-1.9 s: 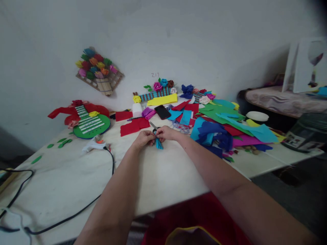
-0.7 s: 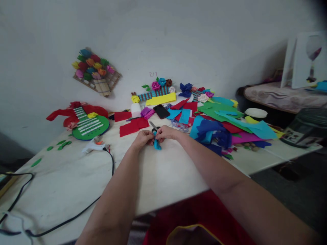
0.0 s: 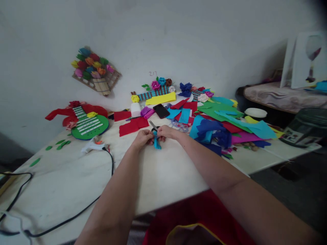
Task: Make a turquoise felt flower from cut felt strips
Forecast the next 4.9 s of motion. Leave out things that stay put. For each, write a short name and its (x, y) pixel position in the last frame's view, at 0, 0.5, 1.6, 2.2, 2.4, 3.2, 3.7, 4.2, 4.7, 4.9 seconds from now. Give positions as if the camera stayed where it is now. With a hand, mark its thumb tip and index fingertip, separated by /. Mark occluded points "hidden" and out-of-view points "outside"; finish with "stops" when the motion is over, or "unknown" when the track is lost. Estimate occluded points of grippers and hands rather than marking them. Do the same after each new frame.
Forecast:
turquoise pleated felt strip: (156, 142) (157, 140) (158, 140) (155, 144) (153, 138) (153, 136) (152, 134) (154, 134) (158, 136) (158, 139)
left hand: (155, 136)/(153, 137) (156, 136)/(153, 137) (156, 137)/(154, 138) (156, 137)/(153, 139) (154, 133)/(150, 136) (151, 130)/(146, 135) (150, 127)/(150, 133) (150, 128)/(149, 134) (155, 130)/(152, 136) (153, 134)/(152, 137)
right hand: (158, 137)/(158, 137) (161, 138)/(161, 138) (157, 130)/(162, 134) (156, 141)/(159, 140) (157, 134)/(158, 135) (156, 129)/(159, 132) (152, 124)/(157, 128) (153, 123)/(159, 127) (155, 122)/(157, 127) (153, 127)/(157, 130)

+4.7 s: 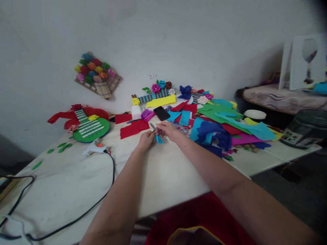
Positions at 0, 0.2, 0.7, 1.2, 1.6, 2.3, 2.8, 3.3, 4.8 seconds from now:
turquoise pleated felt strip: (158, 138) (159, 142) (161, 145) (161, 145) (160, 144) (158, 142) (155, 142) (154, 142) (158, 142)
right hand: (155, 124)/(157, 129) (154, 129)/(158, 133) (156, 136)/(155, 137) (154, 139)/(156, 138) (154, 136)/(156, 137) (155, 133)/(158, 135) (156, 135)/(158, 135) (155, 137)/(159, 134) (157, 134)/(154, 134)

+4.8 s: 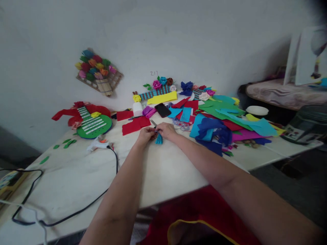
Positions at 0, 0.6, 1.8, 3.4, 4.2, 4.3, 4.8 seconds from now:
turquoise pleated felt strip: (159, 138) (157, 137) (157, 138) (157, 132) (161, 133) stops
left hand: (157, 133)/(156, 131) (155, 130)/(155, 133) (158, 134)/(157, 133) (152, 126)/(150, 130) (158, 122)/(155, 128) stops
right hand: (159, 131)/(155, 130) (159, 130)/(157, 130) (158, 132)/(158, 131) (155, 125)/(159, 127) (158, 121)/(162, 125) stops

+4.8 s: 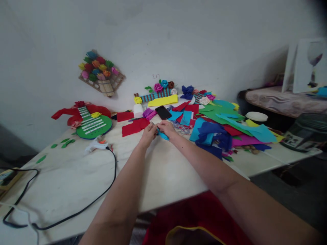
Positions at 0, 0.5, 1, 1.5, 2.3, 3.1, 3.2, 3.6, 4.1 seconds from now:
turquoise pleated felt strip: (162, 134) (161, 134) (157, 138) (155, 136) (157, 137) (148, 128) stops
left hand: (160, 123)/(154, 129) (154, 125)/(152, 129) (155, 125)/(154, 130) (156, 131)/(153, 126) (159, 133)/(159, 133) (148, 125)/(148, 126) (146, 124)/(146, 124) (143, 123)/(145, 122) (145, 125)/(143, 124)
right hand: (156, 123)/(161, 126) (157, 124)/(160, 126) (154, 132)/(156, 132) (155, 127)/(157, 129) (157, 123)/(157, 126) (160, 127)/(157, 128) (160, 130)/(156, 131) (159, 131)/(159, 130) (166, 135)/(163, 132)

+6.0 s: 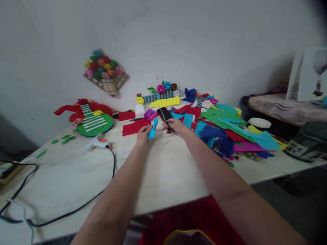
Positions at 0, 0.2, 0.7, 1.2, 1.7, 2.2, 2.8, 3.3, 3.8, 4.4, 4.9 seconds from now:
black-handled scissors: (166, 122) (163, 124) (162, 122) (161, 121) (164, 130) (166, 132) (165, 132) (163, 134) (162, 133) stops
left hand: (153, 125)/(150, 128) (157, 127)/(153, 129) (157, 127)/(154, 129) (154, 127)/(152, 129) (147, 127)/(147, 128) (147, 128)/(147, 128) (149, 129)/(149, 129) (148, 129)/(150, 128) (152, 129)/(152, 129) stops
right hand: (162, 125)/(164, 125) (157, 129)/(160, 126) (161, 129)/(160, 123) (161, 129)/(161, 123) (161, 129)/(162, 134) (165, 132)/(165, 136) (164, 131)/(165, 137) (161, 131)/(163, 138) (159, 129)/(162, 138) stops

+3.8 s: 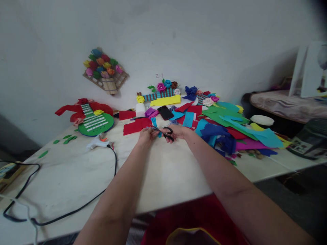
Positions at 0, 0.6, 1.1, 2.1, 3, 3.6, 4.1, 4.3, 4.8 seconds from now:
turquoise pleated felt strip: (156, 127) (157, 127) (158, 127) (158, 127) (155, 130) (149, 133) (150, 133) (143, 130) (151, 130)
black-handled scissors: (163, 132) (162, 132) (162, 132) (161, 130) (172, 121) (164, 133) (173, 130) (167, 136) (179, 130)
left hand: (153, 128)/(153, 128) (155, 128)/(156, 127) (155, 128)/(153, 128) (157, 128)/(154, 128) (154, 127)/(152, 128) (151, 128)/(153, 130) (151, 128)/(153, 131) (144, 125)/(146, 127) (141, 120)/(154, 126)
right hand: (160, 128)/(163, 136) (159, 125)/(161, 136) (159, 126)/(161, 135) (157, 125)/(161, 133) (167, 121)/(169, 124) (165, 135)/(167, 134) (170, 132)/(176, 133) (164, 142)/(168, 140) (174, 131)/(181, 131)

